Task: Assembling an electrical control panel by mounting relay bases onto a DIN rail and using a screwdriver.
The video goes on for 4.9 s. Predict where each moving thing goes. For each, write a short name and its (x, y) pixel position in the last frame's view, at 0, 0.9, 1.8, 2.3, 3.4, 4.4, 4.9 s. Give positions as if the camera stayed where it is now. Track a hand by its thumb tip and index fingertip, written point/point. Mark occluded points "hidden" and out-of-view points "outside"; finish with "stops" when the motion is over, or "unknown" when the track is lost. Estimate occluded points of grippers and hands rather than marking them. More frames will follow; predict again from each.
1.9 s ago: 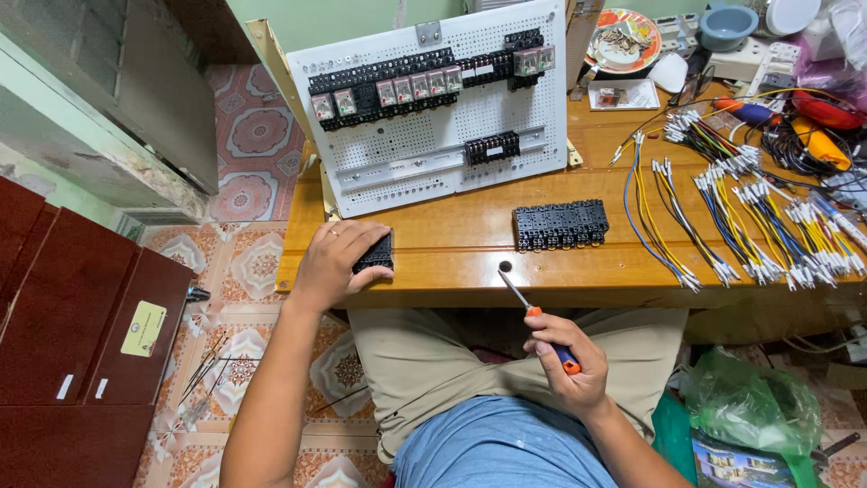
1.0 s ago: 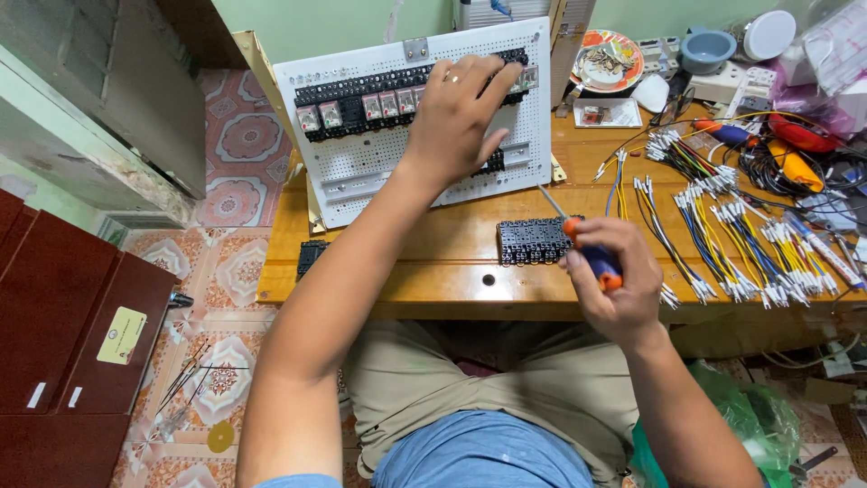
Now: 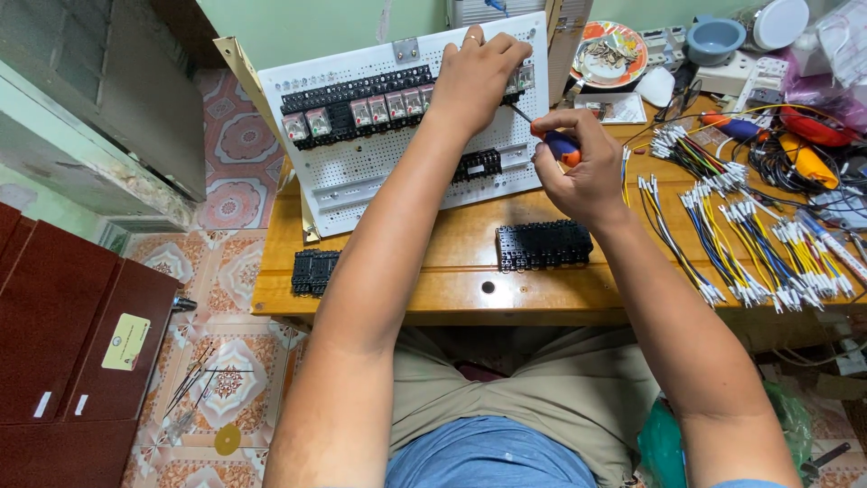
orange and blue screwdriver: (546, 134) (552, 89) (535, 118) (521, 137) (604, 155) (575, 285) (567, 285)
pair of clear relays on black bases: (520, 77) (519, 76) (518, 68) (520, 67) (510, 68) (522, 167) (472, 241)
left hand: (491, 71)/(523, 53) (486, 84)/(524, 55) (501, 60)/(519, 50) (487, 64)/(519, 48) (506, 89)/(511, 55) (535, 181)/(523, 150) (478, 252)/(473, 226)
right hand: (544, 143)/(540, 127) (555, 88)/(552, 79) (540, 119)/(531, 116) (520, 145)/(518, 145) (611, 155)/(624, 154) (579, 286)/(587, 284) (577, 285)/(584, 283)

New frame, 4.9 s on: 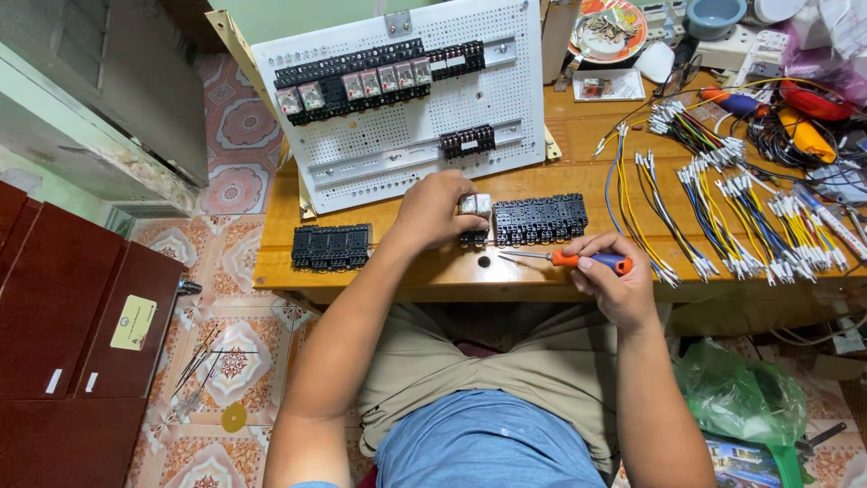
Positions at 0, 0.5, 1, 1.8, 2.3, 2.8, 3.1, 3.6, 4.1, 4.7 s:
orange and blue screwdriver: (569, 259) (598, 281) (605, 270) (614, 275) (618, 272) (602, 253) (499, 150) (448, 115) (443, 129) (431, 119)
row of empty black relay bases: (540, 220) (540, 220) (540, 220) (563, 214) (564, 213) (498, 222) stops
pair of clear relays on black bases: (474, 214) (483, 217) (481, 218) (500, 210) (505, 208) (495, 219) stops
left hand: (481, 227)/(476, 201) (492, 242)/(486, 197) (490, 248)/(489, 190) (513, 240)/(512, 182) (523, 239)/(502, 155) (407, 100)/(412, 24) (399, 96)/(418, 39) (396, 89)/(412, 48) (390, 84)/(412, 48) (394, 92)/(413, 49)
right hand: (578, 259)/(585, 257) (616, 265)/(619, 254) (600, 227)/(592, 215) (602, 233)/(596, 222) (625, 234)/(617, 230) (620, 241)/(609, 220) (492, 168)/(503, 147) (448, 124)/(453, 113) (439, 139)/(447, 130) (419, 125)/(430, 117)

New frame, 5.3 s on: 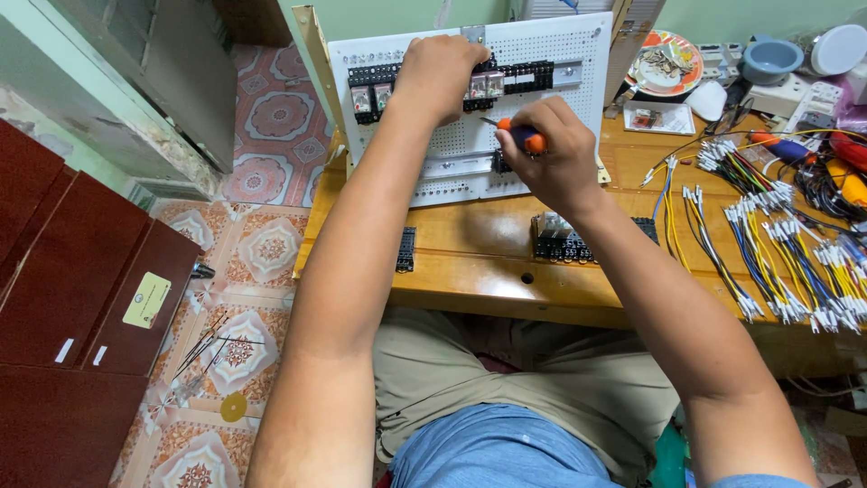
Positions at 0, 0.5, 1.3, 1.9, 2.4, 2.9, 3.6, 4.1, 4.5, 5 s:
orange and blue screwdriver: (513, 130) (514, 132) (522, 85) (503, 127) (497, 119) (508, 98) (485, 136) (472, 138) (476, 107) (521, 135)
right hand: (501, 129)/(517, 130) (506, 134)/(516, 130) (499, 91)/(518, 82) (494, 129)/(507, 128) (481, 116)/(500, 118) (486, 101)/(504, 94) (473, 139)/(489, 135) (460, 136)/(478, 138) (459, 110)/(479, 104) (513, 120)/(531, 134)

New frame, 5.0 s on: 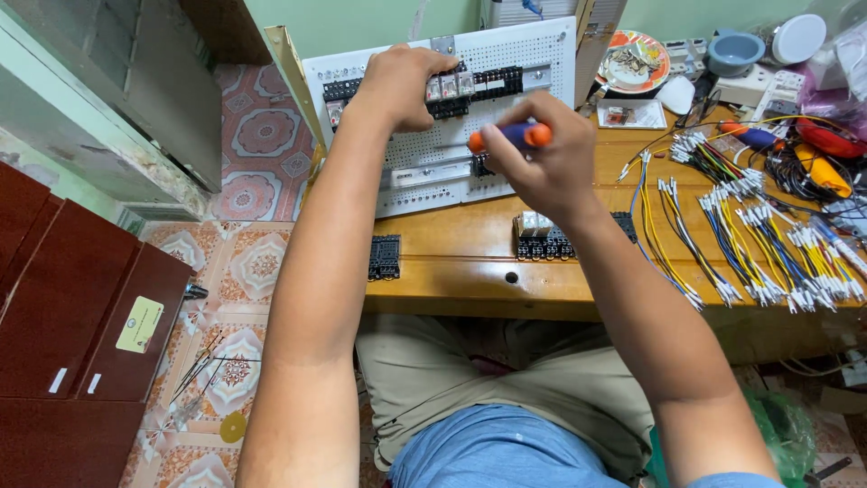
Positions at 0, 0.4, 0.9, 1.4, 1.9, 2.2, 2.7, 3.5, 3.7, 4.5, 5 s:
orange and blue screwdriver: (493, 138) (591, 293) (596, 286) (597, 286) (598, 285) (597, 284) (595, 282) (595, 287) (595, 287) (613, 252) (462, 168)
three clear relays on black bases: (448, 88) (449, 85) (462, 88) (454, 98) (451, 89) (459, 39) (488, 243) (503, 235) (504, 235) (496, 238) (496, 238)
left hand: (424, 115)/(455, 61) (456, 107)/(446, 72) (468, 110)/(475, 66) (451, 92)/(467, 73) (448, 84)/(464, 65) (435, 18)/(469, 9) (495, 241)/(519, 221) (514, 270)/(498, 196) (515, 268)/(499, 197) (471, 200)/(454, 168) (392, 134)/(395, 77)
right hand: (485, 125)/(503, 137) (607, 283)/(609, 289) (607, 275)/(613, 282) (609, 278)/(612, 283) (611, 278)/(616, 282) (609, 277)/(612, 282) (608, 275)/(611, 276) (608, 281)/(610, 283) (607, 282)/(611, 283) (628, 253)/(629, 248) (456, 176)/(457, 174)

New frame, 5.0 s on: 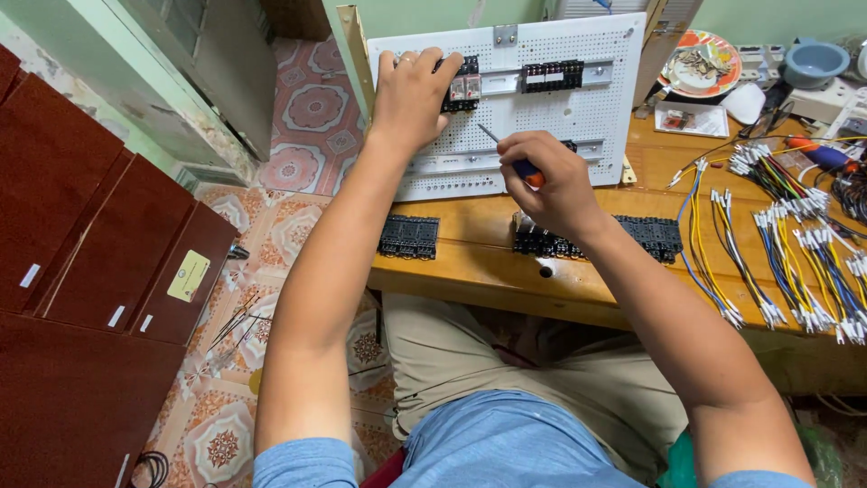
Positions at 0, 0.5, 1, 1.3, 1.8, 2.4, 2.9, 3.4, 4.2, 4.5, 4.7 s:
orange and blue screwdriver: (512, 157) (496, 141) (492, 110) (499, 88) (508, 103) (487, 130) (472, 121) (485, 106) (612, 300) (601, 297) (600, 296)
pair of clear relays on black bases: (463, 85) (467, 86) (464, 85) (463, 85) (466, 84) (465, 84) (464, 84) (465, 81) (461, 80) (462, 76) (470, 66)
left hand: (444, 118)/(454, 62) (444, 111)/(457, 57) (435, 101)/(457, 57) (436, 105)/(457, 55) (439, 97)/(465, 58) (436, 90)/(466, 59) (444, 92)/(467, 59) (460, 114)/(464, 58) (464, 92)/(457, 64) (469, 90)/(464, 57) (486, 76)/(468, 49)
right hand: (505, 164)/(506, 163) (490, 150)/(492, 148) (481, 111)/(483, 108) (485, 93)/(488, 91) (491, 102)/(495, 103) (478, 130)/(483, 135) (457, 120)/(467, 119) (466, 107)/(480, 107) (634, 291)/(633, 296) (619, 289)/(620, 296) (616, 289)/(618, 294)

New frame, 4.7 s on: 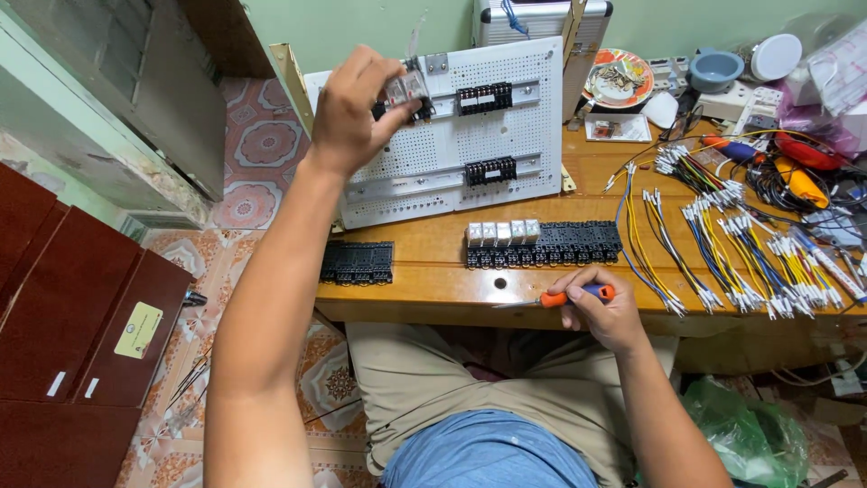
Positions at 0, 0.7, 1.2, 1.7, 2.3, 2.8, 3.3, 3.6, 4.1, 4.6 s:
orange and blue screwdriver: (557, 298) (571, 293) (574, 293) (579, 293) (609, 278) (635, 263) (626, 263) (631, 266) (642, 280) (647, 287)
row of empty black relay bases: (580, 241) (580, 241) (580, 241) (580, 241) (580, 241) (580, 241) (581, 240) (580, 240) (579, 253) (581, 262)
pair of clear relays on black bases: (524, 237) (524, 237) (524, 237) (524, 237) (524, 237) (524, 237) (526, 236) (525, 236) (525, 248) (527, 257)
three clear relays on black bases: (488, 240) (488, 240) (488, 240) (488, 240) (488, 240) (488, 240) (491, 238) (490, 241) (489, 250) (489, 258)
pair of clear relays on black bases: (405, 91) (449, 241) (454, 242) (454, 237) (454, 239) (455, 241) (456, 242) (455, 244) (453, 250) (455, 257)
left hand: (422, 100)/(401, 76) (450, 247)/(451, 222) (458, 256)/(456, 227) (471, 242)/(468, 219) (472, 256)/(444, 209) (466, 263)/(437, 218) (468, 262)/(440, 221) (467, 261)/(436, 222) (462, 255)/(431, 230) (458, 256)/(434, 234)
right hand: (570, 289)/(573, 294) (584, 274)/(588, 282) (587, 275)/(590, 284) (597, 274)/(591, 279) (623, 255)/(612, 250) (618, 239)/(618, 238) (603, 246)/(614, 254) (606, 248)/(615, 245) (615, 260)/(622, 257) (618, 267)/(622, 278)

